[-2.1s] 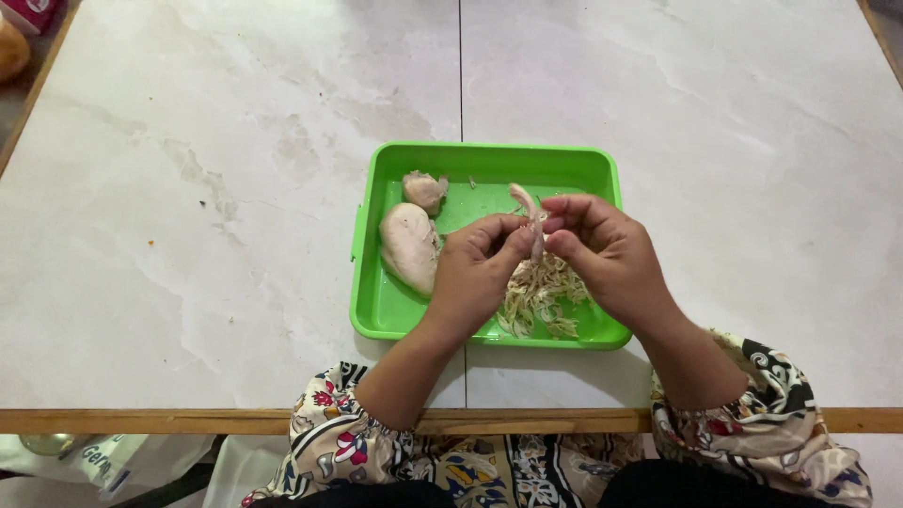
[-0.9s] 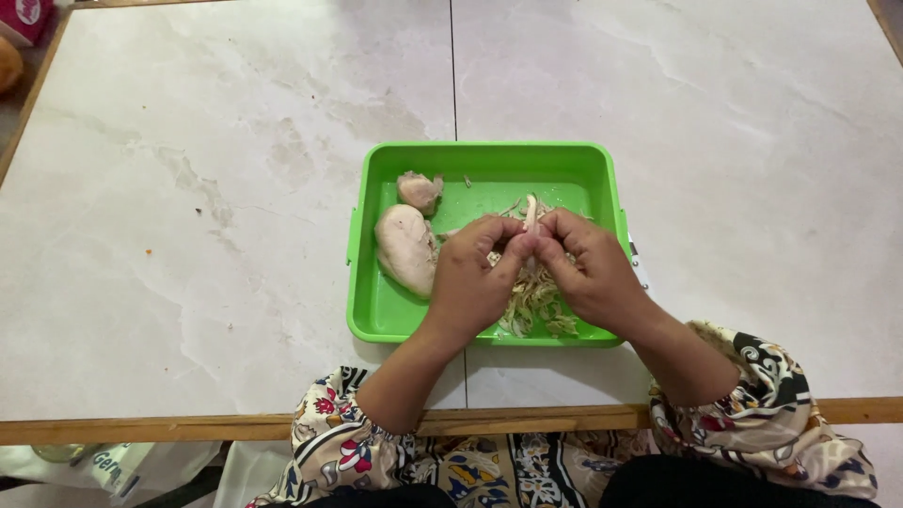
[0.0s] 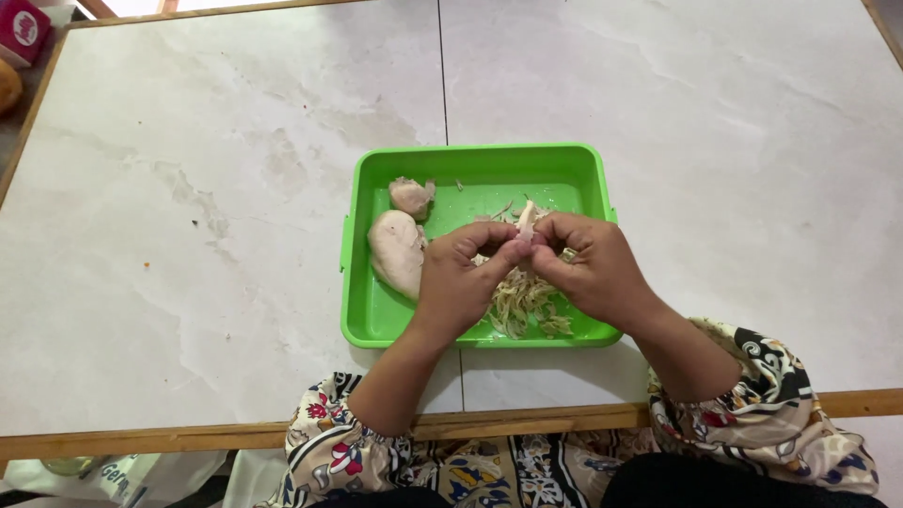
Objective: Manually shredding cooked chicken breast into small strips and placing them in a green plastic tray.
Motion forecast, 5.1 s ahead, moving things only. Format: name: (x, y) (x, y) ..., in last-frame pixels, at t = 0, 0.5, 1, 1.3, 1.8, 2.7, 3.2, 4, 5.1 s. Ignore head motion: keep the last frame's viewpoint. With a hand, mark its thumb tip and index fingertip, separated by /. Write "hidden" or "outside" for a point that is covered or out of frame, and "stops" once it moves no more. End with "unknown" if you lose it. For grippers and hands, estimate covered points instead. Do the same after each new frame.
left hand: (527, 240)/(523, 238) (529, 241)/(519, 243) (531, 248)/(527, 244) (525, 249)/(519, 244) (529, 253)/(526, 261) (528, 239)/(520, 231) (526, 240)/(523, 246) (525, 238)/(521, 233) (512, 244)/(496, 241)
right hand: (529, 247)/(533, 258) (538, 239)/(529, 242) (568, 209)/(561, 226) (530, 245)/(530, 250) (531, 243)/(534, 256) (524, 249)/(519, 241) (540, 231)/(539, 242) (531, 233)/(528, 239) (525, 239)/(525, 247)

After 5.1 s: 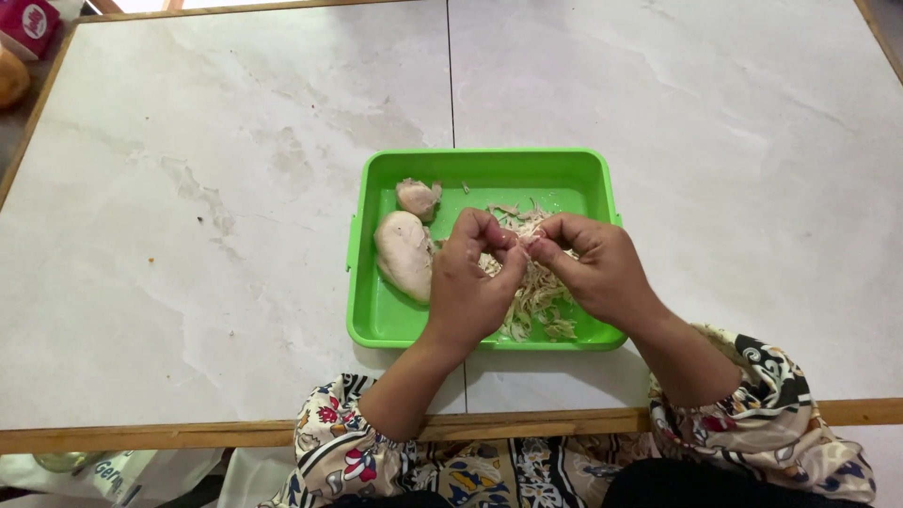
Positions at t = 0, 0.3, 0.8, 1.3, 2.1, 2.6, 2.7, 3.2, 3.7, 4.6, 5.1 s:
left hand: (517, 247)/(501, 244) (514, 240)/(487, 234) (526, 245)/(509, 238) (516, 245)/(500, 239) (526, 242)/(526, 239) (529, 245)/(522, 252) (522, 240)/(516, 245) (532, 255)/(525, 261) (522, 241)/(519, 245) (531, 245)/(528, 246) (527, 244)/(528, 251)
right hand: (529, 243)/(529, 251) (541, 233)/(537, 237) (532, 245)/(533, 257) (545, 242)/(537, 233) (536, 244)/(539, 248) (591, 193)/(585, 204) (576, 205)/(573, 213) (544, 238)/(538, 249) (529, 250)/(529, 249) (535, 253)/(530, 250) (533, 250)/(536, 259)

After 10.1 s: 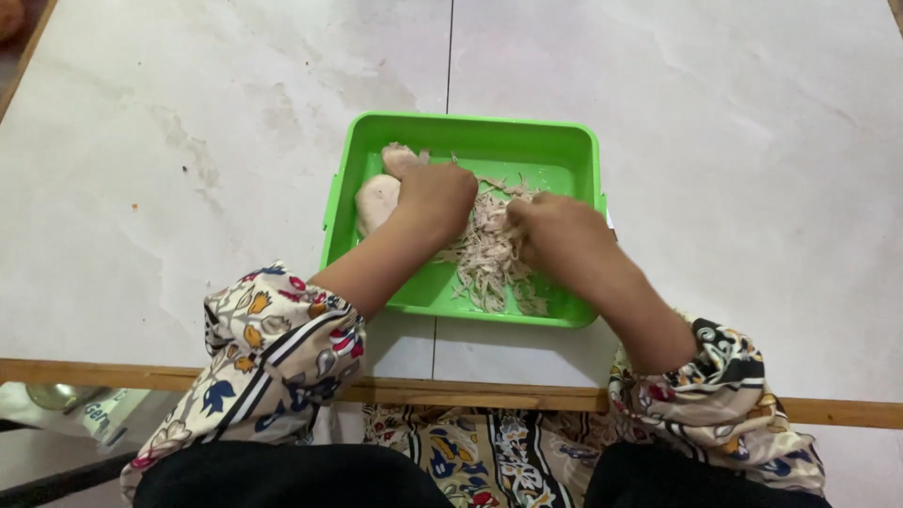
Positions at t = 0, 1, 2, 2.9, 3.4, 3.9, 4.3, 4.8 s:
cooked chicken strip: hidden (441, 158) (503, 191) (487, 180) (487, 181) (485, 182) (486, 184) (485, 190)
handful of shredded chicken: (519, 226) (530, 169) hidden hidden hidden hidden hidden hidden
left hand: (451, 202)/(455, 202) (452, 161)/(452, 170) (510, 211)/(507, 219) (493, 204)/(495, 197) (505, 204)/(498, 213) (504, 207)/(498, 211) (503, 208)/(499, 211) (509, 213)/(500, 221)
right hand: (528, 243)/(508, 223) (525, 184)/(537, 175) (520, 221)/(517, 228) (508, 213)/(510, 210) (505, 216)/(505, 213) (504, 216)/(498, 206) (508, 209)/(507, 216) (500, 211)/(500, 219)

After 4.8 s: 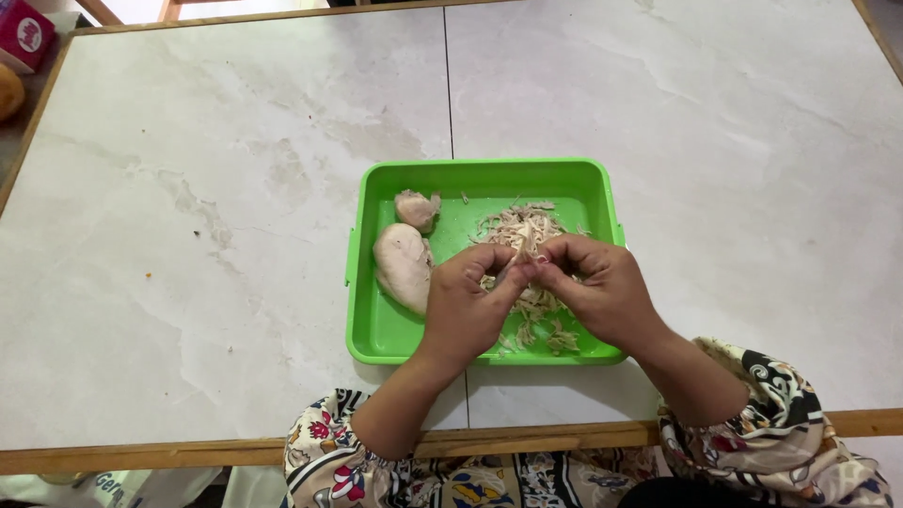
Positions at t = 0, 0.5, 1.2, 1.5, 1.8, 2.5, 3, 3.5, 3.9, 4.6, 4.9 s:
cooked chicken strip: (519, 253) (508, 247) (506, 240) (519, 250) (509, 249) (525, 259) (517, 253) (485, 238) (518, 256) (516, 255) (504, 245)
left hand: (536, 264)/(527, 272) (524, 263)/(523, 280) (527, 256)/(525, 270) (534, 263)/(532, 267) (531, 260)/(525, 264) (539, 280)/(532, 276) (541, 267)/(524, 264) (511, 250)/(510, 251) (528, 273)/(523, 285) (522, 266)/(521, 277) (532, 259)/(523, 271)
right hand: (527, 262)/(528, 271) (594, 214)/(589, 225) (565, 237)/(561, 247) (536, 260)/(531, 256) (532, 265)/(535, 273) (535, 263)/(533, 261) (531, 263)/(534, 270) (561, 236)/(555, 238) (543, 268)/(536, 278) (534, 263)/(531, 279) (540, 254)/(539, 271)

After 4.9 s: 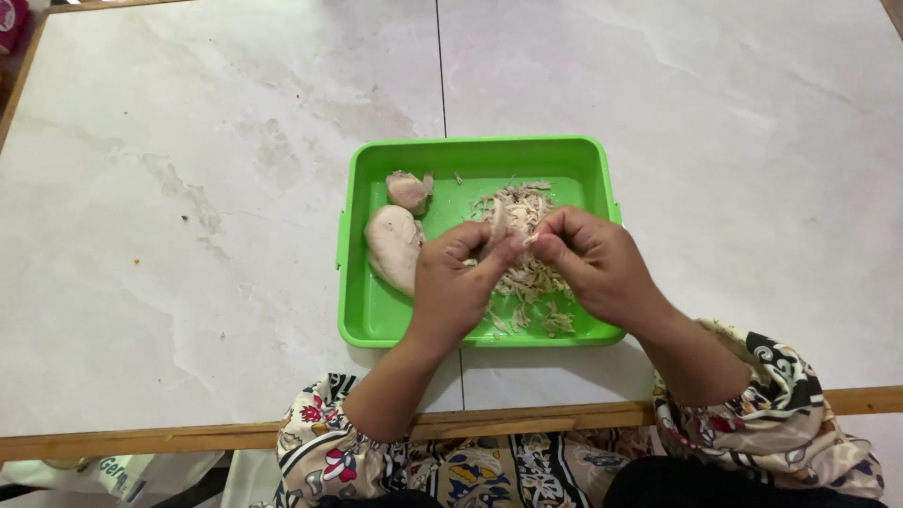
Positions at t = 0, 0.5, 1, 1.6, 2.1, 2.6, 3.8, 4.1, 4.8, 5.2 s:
cooked chicken strip: (498, 226) (509, 240) (506, 236) (499, 237) (477, 224) (497, 232) (527, 244) (526, 240) (534, 242) (513, 235)
left hand: (527, 240)/(519, 253) (517, 256)/(512, 266) (520, 248)/(512, 256) (519, 249)/(512, 258) (494, 236)/(488, 253) (525, 247)/(518, 253) (526, 256)/(524, 255) (520, 251)/(521, 256) (538, 258)/(536, 253) (511, 240)/(508, 235)
right hand: (536, 235)/(535, 253) (532, 247)/(531, 266) (536, 239)/(537, 256) (528, 247)/(528, 252) (539, 250)/(540, 258) (533, 244)/(529, 240) (536, 239)/(529, 244) (531, 250)/(532, 250) (548, 237)/(545, 255) (528, 253)/(521, 236)

